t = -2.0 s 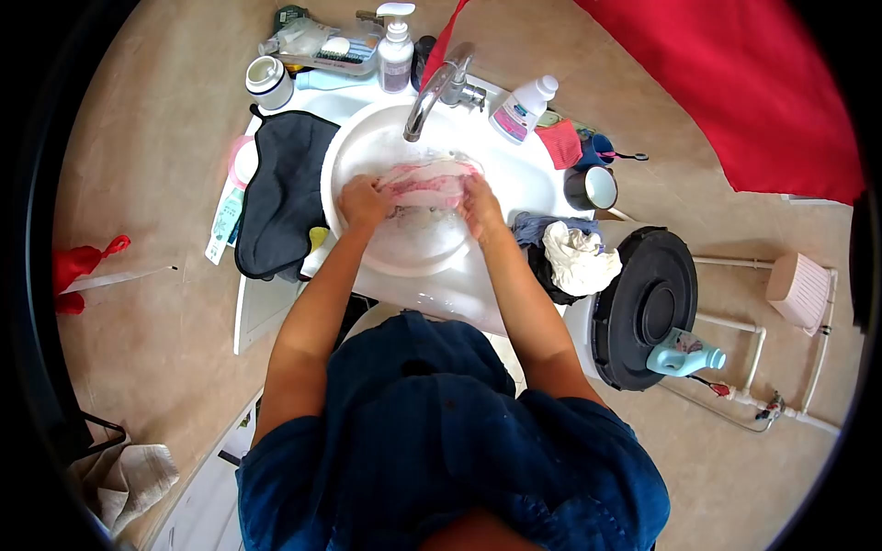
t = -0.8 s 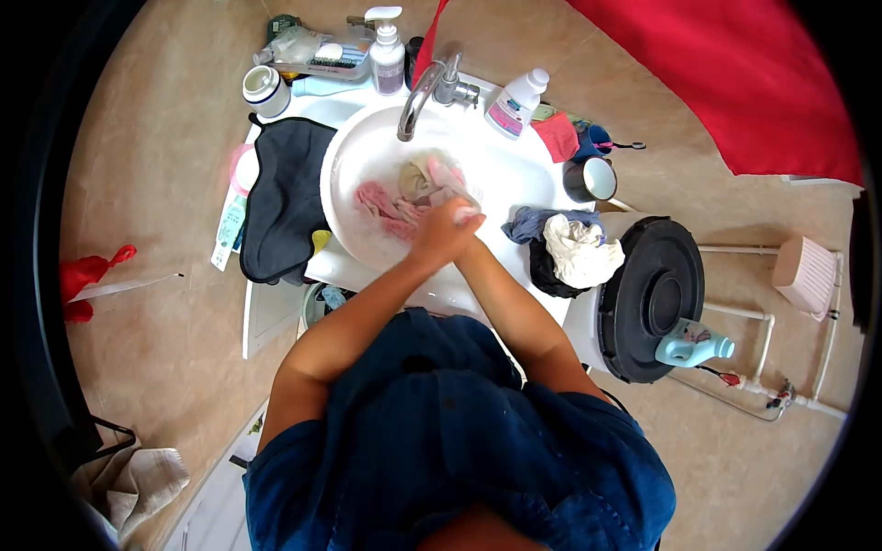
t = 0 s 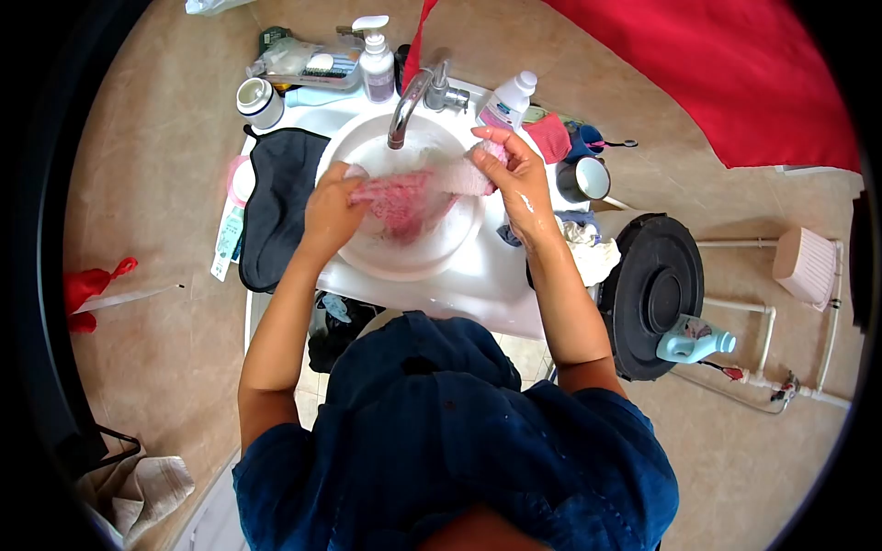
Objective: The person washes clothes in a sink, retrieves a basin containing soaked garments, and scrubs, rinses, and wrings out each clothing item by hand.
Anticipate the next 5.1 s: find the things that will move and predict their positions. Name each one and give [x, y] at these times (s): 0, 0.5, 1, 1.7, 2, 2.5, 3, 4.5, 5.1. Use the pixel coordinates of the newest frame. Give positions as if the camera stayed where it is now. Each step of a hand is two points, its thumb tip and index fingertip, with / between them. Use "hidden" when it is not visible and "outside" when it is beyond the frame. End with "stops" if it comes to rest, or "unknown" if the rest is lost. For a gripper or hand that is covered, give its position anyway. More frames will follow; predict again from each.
pink and white cloth: [411, 193] [426, 199] [434, 211] [410, 197] [428, 188] [442, 209] [451, 212] [441, 215] [428, 233]
left hand: [367, 198]/[368, 183] [432, 226]/[438, 211] [433, 184]/[424, 177] [378, 183]/[373, 162] [399, 224]/[397, 213] [494, 224]/[481, 221] [447, 196]/[434, 187] [424, 200]/[432, 190] [414, 185]/[449, 190]
right hand: [475, 155]/[475, 134] [440, 203]/[432, 207] [424, 197]/[407, 198] [431, 200]/[437, 183] [429, 228]/[418, 205] [453, 187]/[429, 190] [440, 201]/[426, 195] [461, 192]/[455, 187] [427, 213]/[433, 201]

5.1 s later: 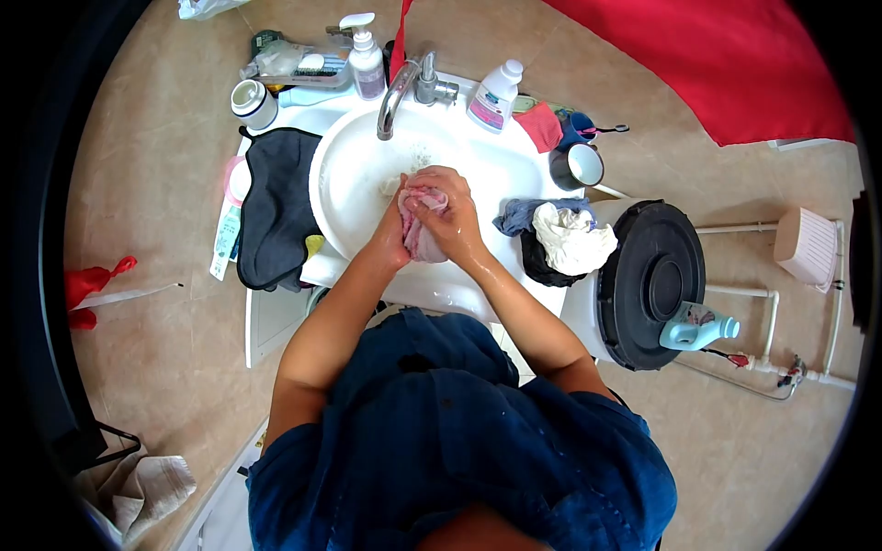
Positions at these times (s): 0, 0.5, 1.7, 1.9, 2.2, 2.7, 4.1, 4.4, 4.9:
pink and white cloth: [422, 223] [436, 203] [643, 220] [563, 235] [562, 236] [574, 241] stops
beige cloth: hidden hidden [426, 205] [427, 197] [415, 197] [427, 200] [397, 179] [422, 188] [413, 197]
left hand: [404, 175]/[440, 179] [430, 175]/[432, 175] [468, 194]/[457, 180] [432, 231]/[420, 201] [407, 230]/[398, 202] [433, 200]/[430, 197] [407, 217]/[400, 187] [458, 206]/[439, 193] [379, 165]/[392, 171]
right hand: [416, 200]/[422, 188] [450, 167]/[430, 171] [649, 256]/[672, 202] [580, 264]/[588, 216] [578, 260]/[591, 218] [456, 195]/[448, 204] [434, 202]/[447, 189] [444, 188]/[425, 186] [425, 169]/[423, 171]

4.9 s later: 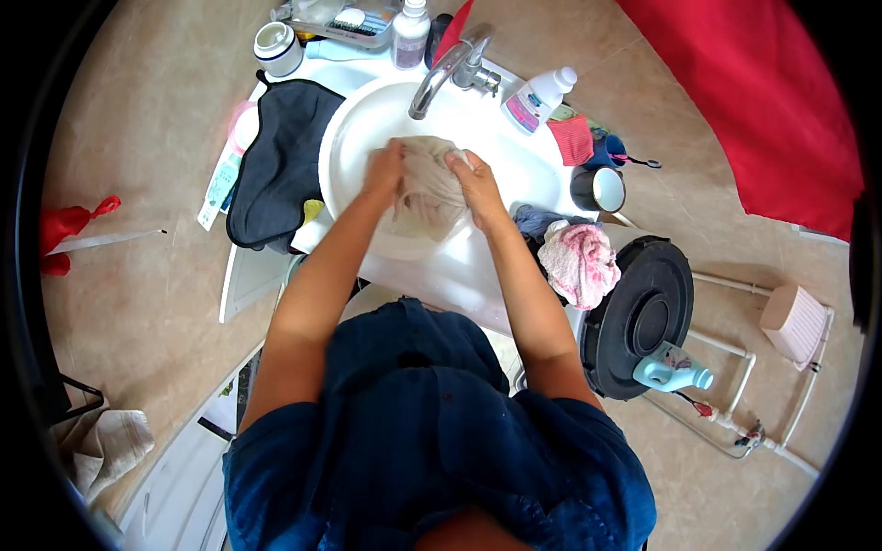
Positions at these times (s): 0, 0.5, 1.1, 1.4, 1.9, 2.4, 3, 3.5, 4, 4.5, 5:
beige cloth: [429, 185] [412, 174] [432, 177] [425, 177] [437, 180] [430, 172] [426, 186] [421, 180] [425, 188] [431, 183] [430, 172]
left hand: [400, 142]/[411, 151] [383, 164]/[371, 142] [482, 197]/[473, 186] [374, 137]/[373, 138] [417, 166]/[419, 174] [372, 138]/[387, 144] [368, 166]/[358, 142] [404, 202]/[399, 177] [485, 228]/[476, 221] [401, 149]/[390, 150] [420, 197]/[420, 179]
right hand: [449, 158]/[445, 158] [459, 167]/[463, 159] [454, 166]/[425, 155] [459, 165]/[466, 153] [428, 185]/[419, 187] [486, 167]/[479, 178] [477, 185]/[488, 176] [426, 207]/[425, 186] [457, 179]/[431, 175] [448, 176]/[442, 170] [445, 173]/[432, 172]

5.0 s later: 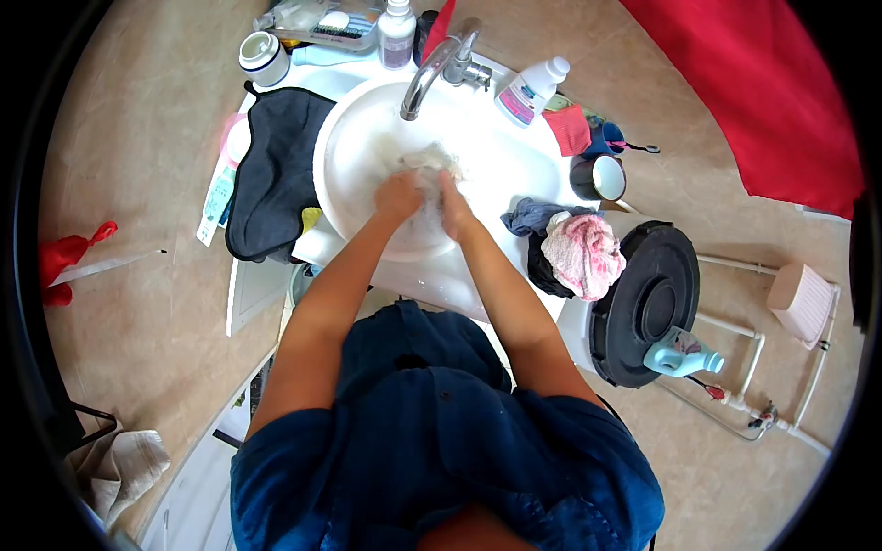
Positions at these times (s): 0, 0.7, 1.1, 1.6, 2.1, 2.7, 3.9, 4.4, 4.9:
beige cloth: [427, 171] [435, 184] [411, 168] [403, 179] [428, 182] [420, 173] [520, 292] [538, 306] [540, 317]
left hand: [419, 196]/[418, 178] [420, 173]/[417, 152] [402, 208]/[406, 188] [383, 157]/[389, 174] [410, 156]/[429, 151] [407, 140]/[430, 146] [512, 299]/[505, 279] [515, 337]/[512, 325] [366, 362]/[369, 361]
right hand: [442, 171]/[430, 171] [447, 165]/[432, 164] [437, 195]/[449, 165] [412, 171]/[413, 157] [471, 156]/[463, 147] [414, 171]/[428, 160] [534, 337]/[531, 326] [562, 347]/[555, 336] [431, 373]/[435, 363]

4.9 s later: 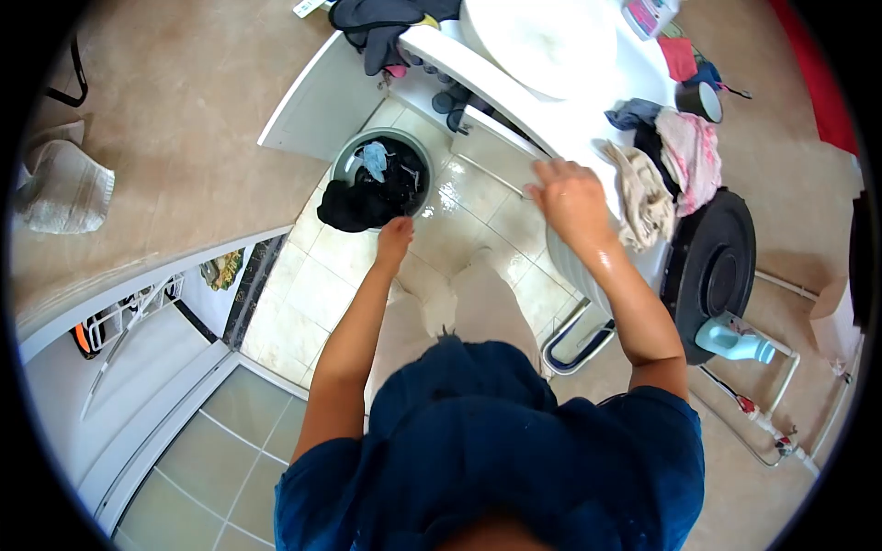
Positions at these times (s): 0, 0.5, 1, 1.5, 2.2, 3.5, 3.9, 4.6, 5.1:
gray-green plastic basin: [382, 178] [382, 178] [382, 178] [383, 181] [395, 200] [420, 290] [480, 335] [690, 357] [718, 294]
plain black garment: [351, 205] [351, 205] [351, 205] [364, 198] [731, 276] stops
left hand: [412, 221]/[414, 223] [347, 244]/[348, 245] [343, 231]/[331, 231] [335, 199]/[326, 200] [349, 193]/[336, 191] [334, 267]/[348, 265] [398, 279]/[409, 277] [730, 290]/[721, 295] [757, 217]/[746, 224]
right hand: [532, 190]/[543, 175] [417, 203]/[418, 192] [424, 190]/[432, 173] [427, 177]/[436, 165] [440, 221]/[447, 215] [485, 324]/[486, 322] [535, 393]/[536, 388] [691, 426]/[688, 421] [724, 364]/[717, 360]

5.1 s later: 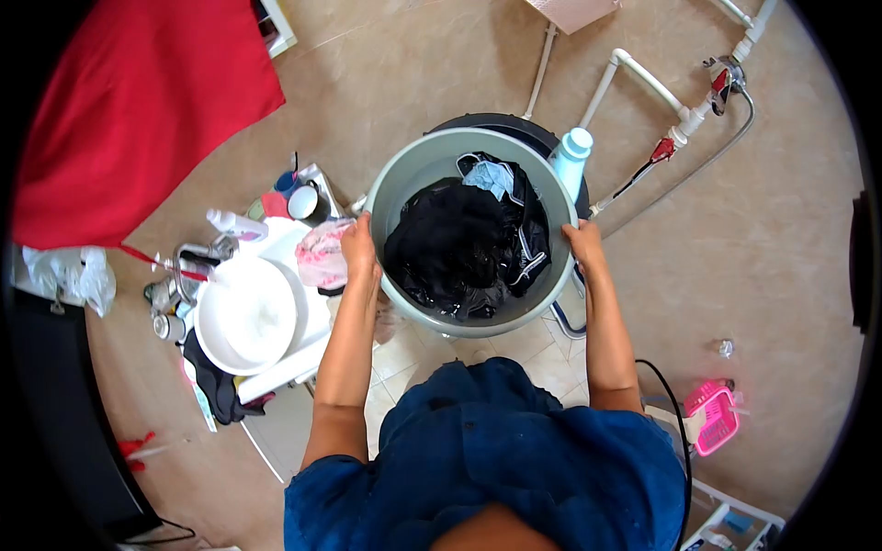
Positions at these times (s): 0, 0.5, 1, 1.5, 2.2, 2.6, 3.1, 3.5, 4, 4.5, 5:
black garment with white trim: [524, 241] [524, 241] [514, 243] [544, 185] [511, 161] [490, 178] [285, 251] [232, 322] stops
light blue cloth: [489, 179] [489, 179] [496, 185] [523, 105] [518, 186] [451, 193] [348, 210] [247, 294] [284, 305] [273, 311] [265, 301]
left hand: [364, 213]/[373, 223] [369, 195]/[373, 202] [382, 222]/[369, 213] [521, 242]/[485, 193] [486, 138]/[498, 133] [457, 163]/[481, 154] [243, 245]/[256, 215] [210, 331]/[215, 324] [258, 337]/[249, 318] [248, 321]/[251, 320] [232, 303]/[239, 301]
right hand: [563, 225]/[562, 228] [532, 170]/[537, 160] [513, 195]/[503, 177] [536, 89]/[533, 83] [533, 136]/[502, 150] [508, 160]/[497, 165] [303, 198]/[304, 202] [228, 297]/[229, 296] [273, 314]/[270, 309] [254, 303]/[256, 299] [241, 284]/[246, 286]

